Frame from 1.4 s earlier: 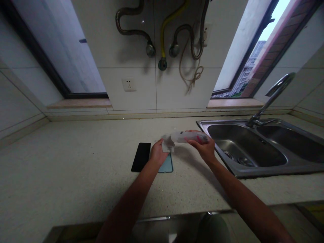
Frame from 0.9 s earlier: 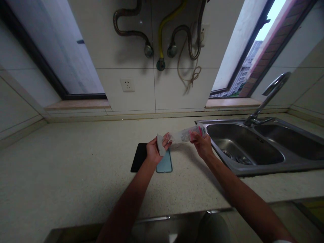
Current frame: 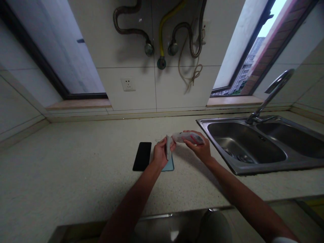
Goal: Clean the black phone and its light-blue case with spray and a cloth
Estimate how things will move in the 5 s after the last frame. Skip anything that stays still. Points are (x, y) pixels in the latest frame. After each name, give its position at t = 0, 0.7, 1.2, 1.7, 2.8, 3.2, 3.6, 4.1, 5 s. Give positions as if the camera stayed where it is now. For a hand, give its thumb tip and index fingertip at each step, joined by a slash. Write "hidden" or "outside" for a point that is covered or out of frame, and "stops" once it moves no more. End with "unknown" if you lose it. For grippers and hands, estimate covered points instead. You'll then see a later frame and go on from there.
clear plastic cup with red print: (189, 138) (202, 129) (201, 134) stops
small grey cloth: (169, 147) (168, 146) (172, 147) (176, 150) (174, 149) (176, 148) (179, 138) (164, 140) (169, 163)
light-blue phone case: (169, 162) (169, 162) (169, 162) (169, 162) (164, 151) (167, 154) (171, 156) (168, 158) (164, 153)
left hand: (167, 138)/(169, 138) (167, 138)/(171, 137) (174, 140)/(174, 139) (170, 139)/(170, 140) (158, 137)/(159, 140) (160, 137)/(171, 137) (163, 137)/(175, 138) (159, 135)/(170, 135) (155, 134)/(166, 135)
right hand: (184, 142)/(187, 133) (195, 133)/(201, 134) (186, 139)/(187, 133) (177, 144)/(178, 149) (179, 142)/(180, 143) (180, 140)/(180, 142) (178, 139)/(180, 145) (163, 149)/(161, 151) (172, 170)/(175, 168)

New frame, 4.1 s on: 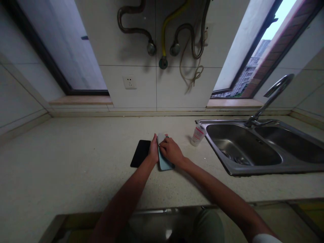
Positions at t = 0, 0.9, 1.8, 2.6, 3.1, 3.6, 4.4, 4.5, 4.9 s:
small grey cloth: (162, 138) (166, 161) (160, 136) (166, 156) (165, 135) (169, 142) (173, 138) (172, 138) (177, 135)
light-blue phone case: (165, 156) (162, 151) (165, 156) (161, 149) (164, 153) (163, 151) (168, 151) (168, 152) (168, 158)
left hand: (158, 133)/(168, 134) (153, 133)/(164, 134) (158, 133)/(166, 136) (153, 133)/(162, 133) (158, 132)/(166, 137) (161, 131)/(163, 138) (164, 135)/(166, 136) (164, 136)/(167, 136) (166, 135)/(173, 139)
right hand: (160, 147)/(159, 149) (169, 168)/(172, 167) (159, 143)/(157, 143) (173, 160)/(171, 161) (168, 138)/(166, 138) (170, 136)/(171, 139) (170, 139)/(171, 141) (170, 139)/(171, 140) (176, 134)/(175, 134)

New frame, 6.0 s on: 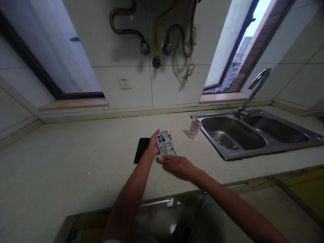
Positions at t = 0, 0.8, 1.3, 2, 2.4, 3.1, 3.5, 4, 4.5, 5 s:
small grey cloth: (160, 159) (173, 137) (174, 138) (174, 135) (173, 135) (163, 148) (169, 148) (171, 140) (173, 140) (174, 138)
light-blue phone case: (166, 146) (166, 146) (166, 146) (172, 151) (172, 154) (167, 148) (166, 150) (166, 150) (167, 150) (162, 143)
left hand: (160, 130)/(167, 132) (158, 129)/(165, 129) (160, 128)/(166, 129) (167, 131)/(173, 133) (164, 129)/(174, 134) (155, 127)/(165, 130) (157, 128)/(167, 131) (160, 129)/(169, 132) (158, 129)/(167, 133) (152, 129)/(162, 131)
right hand: (168, 168)/(162, 169) (174, 137)/(170, 137) (176, 136)/(174, 136) (172, 136)/(170, 133) (175, 133)/(172, 131) (167, 152)/(163, 151) (173, 149)/(172, 149) (173, 141)/(175, 144) (172, 141)/(174, 143) (160, 164)/(157, 148)

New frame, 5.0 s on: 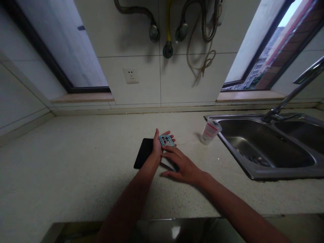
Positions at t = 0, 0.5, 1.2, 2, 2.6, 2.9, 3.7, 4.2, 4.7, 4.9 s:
small grey cloth: (183, 142) (185, 140) (188, 141) (181, 150) (182, 147) (179, 148) (180, 145) (180, 130) (156, 141) (157, 152)
light-blue phone case: (169, 147) (172, 143) (168, 146) (184, 160) stops
black-screened phone with white back: (144, 153) (144, 153) (144, 153) (144, 153) (147, 153) (150, 155) (158, 148) (165, 154) (165, 156) (162, 150)
left hand: (157, 129)/(170, 132) (166, 129)/(170, 131) (162, 130)/(167, 132) (179, 143)/(174, 138) (155, 149)/(145, 142) (159, 150)/(150, 146) (148, 135)/(161, 137) (155, 134)/(169, 138) (152, 132)/(168, 138) (150, 132)/(166, 136)
right hand: (164, 174)/(161, 154) (181, 142)/(179, 146) (191, 137)/(188, 142) (181, 139)/(182, 146) (182, 141)/(184, 149) (180, 142)/(184, 150) (182, 141)/(182, 148) (184, 124)/(180, 127) (159, 148)/(155, 140) (158, 171)/(152, 157)

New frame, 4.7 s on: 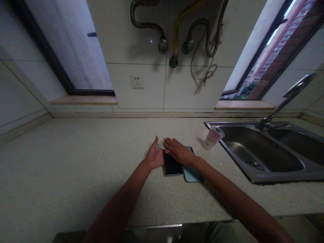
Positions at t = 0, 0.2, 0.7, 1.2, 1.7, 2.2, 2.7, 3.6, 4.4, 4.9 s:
small grey cloth: (161, 145) (164, 157) (170, 145) (169, 143) (171, 149) (172, 151) (168, 150) (161, 133) (162, 143) (162, 132)
black-screened phone with white back: (172, 160) (169, 154) (171, 155) (166, 150) (163, 147) (161, 143) (159, 148) (167, 156) (161, 150) (163, 151)
left hand: (158, 137)/(174, 142) (156, 136)/(172, 141) (157, 136)/(173, 139) (154, 135)/(168, 134) (154, 133)/(162, 133) (166, 139)/(162, 136) (154, 137)/(162, 137) (158, 138)/(172, 141) (150, 135)/(167, 136) (152, 136)/(167, 135)
right hand: (165, 153)/(161, 145) (166, 175)/(159, 161) (173, 159)/(168, 146) (170, 160)/(165, 147) (173, 156)/(170, 145) (174, 159)/(167, 151) (172, 164)/(165, 157) (161, 139)/(157, 136) (165, 151)/(163, 151) (164, 139)/(161, 137)

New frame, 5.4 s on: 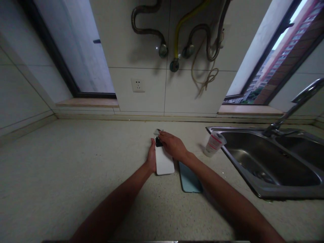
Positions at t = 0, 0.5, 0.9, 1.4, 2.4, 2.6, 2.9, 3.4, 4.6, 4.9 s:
small grey cloth: (158, 133) (163, 133) (164, 147) (167, 138) (146, 160) (152, 165) (165, 157) (169, 154) (172, 158) (174, 166)
black-screened phone with white back: (164, 156) (161, 154) (156, 150) (160, 153) (154, 148) (156, 150) (157, 150) (156, 147) (161, 144) (160, 146)
left hand: (155, 139)/(169, 140) (150, 138)/(167, 140) (143, 138)/(160, 138) (149, 138)/(164, 139) (144, 137)/(159, 138) (147, 137)/(156, 138) (146, 135)/(156, 138) (147, 137)/(155, 142) (150, 138)/(155, 134) (143, 135)/(159, 134)
right hand: (162, 141)/(157, 139) (170, 142)/(162, 138) (168, 152)/(162, 147) (171, 136)/(165, 132) (155, 166)/(146, 166) (162, 170)/(153, 173) (170, 158)/(166, 162) (166, 158)/(160, 155) (176, 157)/(174, 153) (173, 165)/(171, 160)

